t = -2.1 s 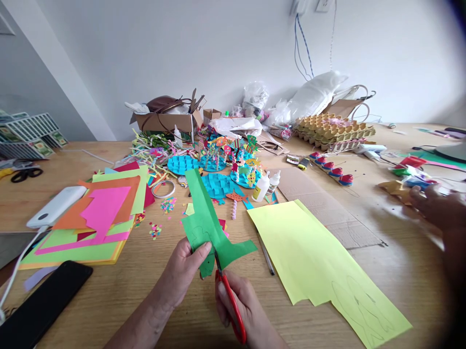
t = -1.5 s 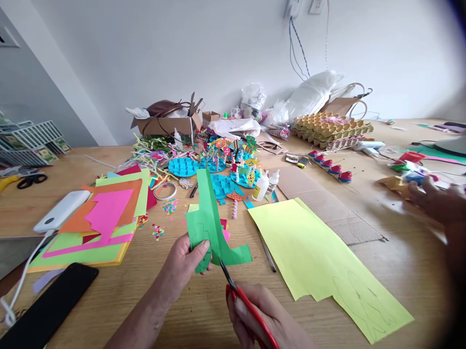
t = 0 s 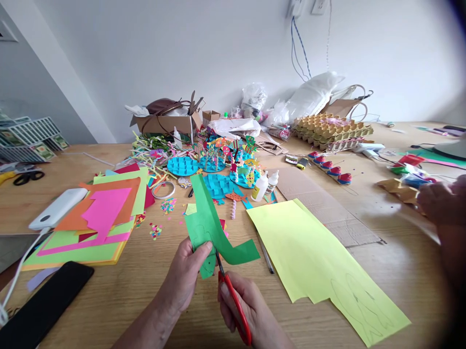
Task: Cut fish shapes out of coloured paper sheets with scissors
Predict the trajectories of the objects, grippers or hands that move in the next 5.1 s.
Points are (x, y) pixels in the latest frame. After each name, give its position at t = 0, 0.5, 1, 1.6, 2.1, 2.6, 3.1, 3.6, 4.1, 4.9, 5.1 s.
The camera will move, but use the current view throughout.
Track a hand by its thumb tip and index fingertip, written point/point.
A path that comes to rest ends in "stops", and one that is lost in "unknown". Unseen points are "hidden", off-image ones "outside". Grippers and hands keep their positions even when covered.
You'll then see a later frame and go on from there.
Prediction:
left hand: (214, 242)/(215, 249) (215, 242)/(215, 248) (216, 242)/(218, 241) (217, 246)/(218, 246) (217, 246)/(220, 245) (220, 247)/(225, 244) (219, 249)/(220, 257) (218, 247)/(220, 252) (219, 247)/(220, 255) (218, 245)/(225, 241) (218, 245)/(224, 238)
right hand: (220, 278)/(225, 305) (222, 277)/(226, 304) (222, 277)/(226, 304) (223, 277)/(227, 303) (223, 277)/(228, 306) (223, 277)/(226, 306) (223, 280)/(224, 301) (222, 280)/(228, 314) (224, 281)/(228, 312) (225, 281)/(223, 309) (225, 281)/(222, 307)

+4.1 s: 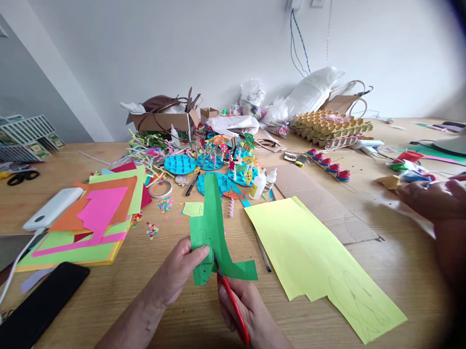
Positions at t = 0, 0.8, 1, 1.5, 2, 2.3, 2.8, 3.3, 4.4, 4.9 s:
left hand: (215, 246)/(216, 254) (214, 244)/(221, 240) (214, 244)/(221, 237) (213, 244)/(220, 238) (215, 245)/(218, 251) (216, 244)/(218, 252) (216, 244)/(219, 251) (215, 246)/(220, 247) stops
right hand: (219, 281)/(224, 311) (220, 280)/(219, 308) (221, 280)/(218, 306) (220, 279)/(218, 306) (218, 274)/(218, 302) (219, 274)/(220, 300) (219, 274)/(220, 301) (218, 276)/(221, 305) stops

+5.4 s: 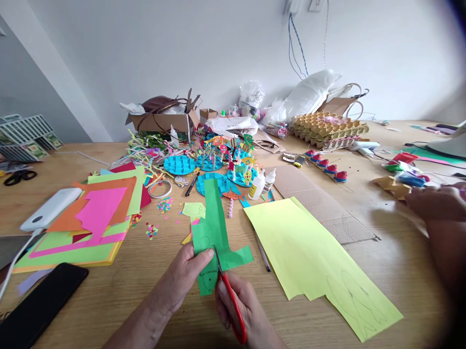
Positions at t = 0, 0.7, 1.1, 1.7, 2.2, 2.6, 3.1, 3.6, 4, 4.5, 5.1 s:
green paper with fish outline: (213, 238) (211, 239) (206, 240) (199, 243) (198, 246) (201, 239) (193, 230) (188, 233) (187, 238) (185, 234) (190, 239)
red-handled scissors: (226, 289) (223, 287) (218, 288) (212, 292) (212, 296) (214, 283) (203, 273) (201, 275) (200, 278) (197, 280) (206, 286)
left hand: (216, 249)/(225, 241) (213, 249)/(222, 250) (209, 250)/(216, 256) (203, 253)/(207, 262) (197, 259)/(207, 261) (183, 249)/(198, 246) (188, 256)/(186, 251) (185, 248)/(182, 249) (191, 255)/(184, 238) (186, 240)/(191, 234) (190, 246)/(199, 242)
right hand: (219, 279)/(222, 306) (217, 277)/(219, 303) (210, 278)/(214, 305) (203, 281)/(211, 310) (203, 285)/(213, 314) (207, 271)/(211, 302) (196, 262)/(192, 287) (193, 263)/(192, 287) (193, 266)/(193, 294) (189, 272)/(192, 297) (196, 274)/(205, 308)

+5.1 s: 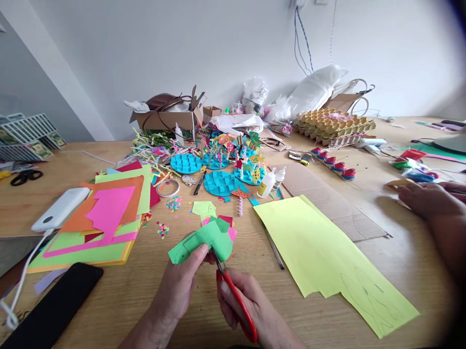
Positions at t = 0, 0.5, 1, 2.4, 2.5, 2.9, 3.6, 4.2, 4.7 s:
left hand: (209, 245)/(217, 242) (208, 244)/(213, 246) (209, 243)/(212, 246) (209, 246)/(212, 249) (210, 245)/(213, 249) (210, 246)/(213, 249) (210, 247)/(213, 248) (196, 253)/(207, 245) (207, 241)/(214, 240)
right hand: (219, 274)/(228, 307) (221, 275)/(229, 307) (222, 273)/(230, 305) (220, 278)/(230, 304) (219, 280)/(230, 305) (217, 280)/(229, 303) (218, 281)/(229, 304) (218, 283)/(227, 298) (215, 279)/(224, 305)

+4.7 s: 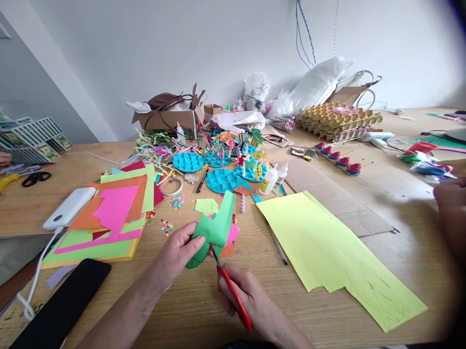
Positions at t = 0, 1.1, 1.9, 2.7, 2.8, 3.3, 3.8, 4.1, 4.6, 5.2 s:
green paper with fish outline: (211, 233) (223, 240) (224, 240) (224, 239) (224, 239) (227, 241) stops
red-handled scissors: (226, 279) (241, 285) (244, 290) (245, 290) (245, 290) (249, 291) (254, 292) (252, 293) stops
left hand: (210, 236)/(217, 235) (224, 240)/(228, 227) (225, 245)/(228, 237) (227, 243)/(226, 247) (227, 243)/(226, 248) (230, 244)/(230, 249) (235, 244)/(232, 253) (236, 244)/(232, 251) (231, 243)/(230, 250) (231, 244)/(231, 250)
right hand: (218, 273)/(228, 298) (229, 273)/(231, 297) (231, 267)/(226, 300) (234, 268)/(218, 297) (235, 266)/(218, 297) (238, 267)/(218, 290) (243, 266)/(221, 284) (238, 268)/(219, 282) stops

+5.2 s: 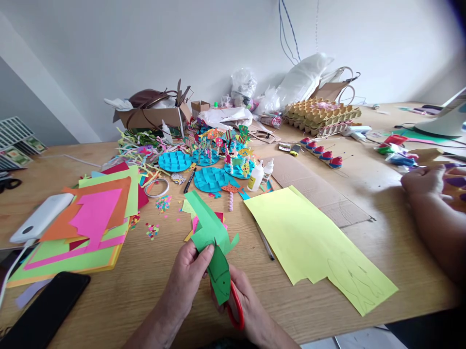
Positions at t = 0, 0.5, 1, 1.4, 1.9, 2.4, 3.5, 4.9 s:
green paper with fish outline: (213, 240) (212, 240) (211, 241) (210, 243) (209, 245) (209, 246) (206, 248) (204, 251)
red-handled scissors: (232, 293) (232, 292) (231, 292) (230, 293) (229, 294) (227, 292) (223, 291) (222, 290)
left hand: (214, 246)/(215, 252) (213, 247)/(214, 255) (212, 246)/(213, 256) (211, 247)/(212, 258) (210, 246)/(214, 251) (210, 248)/(218, 241) (209, 251)/(213, 258) (207, 259)/(217, 262)
right hand: (217, 271)/(202, 283) (222, 271)/(201, 287) (219, 274)/(203, 291) (220, 271)/(202, 294) (218, 274)/(203, 300) (215, 275)/(211, 307) (210, 281)/(215, 307) (212, 280)/(223, 308)

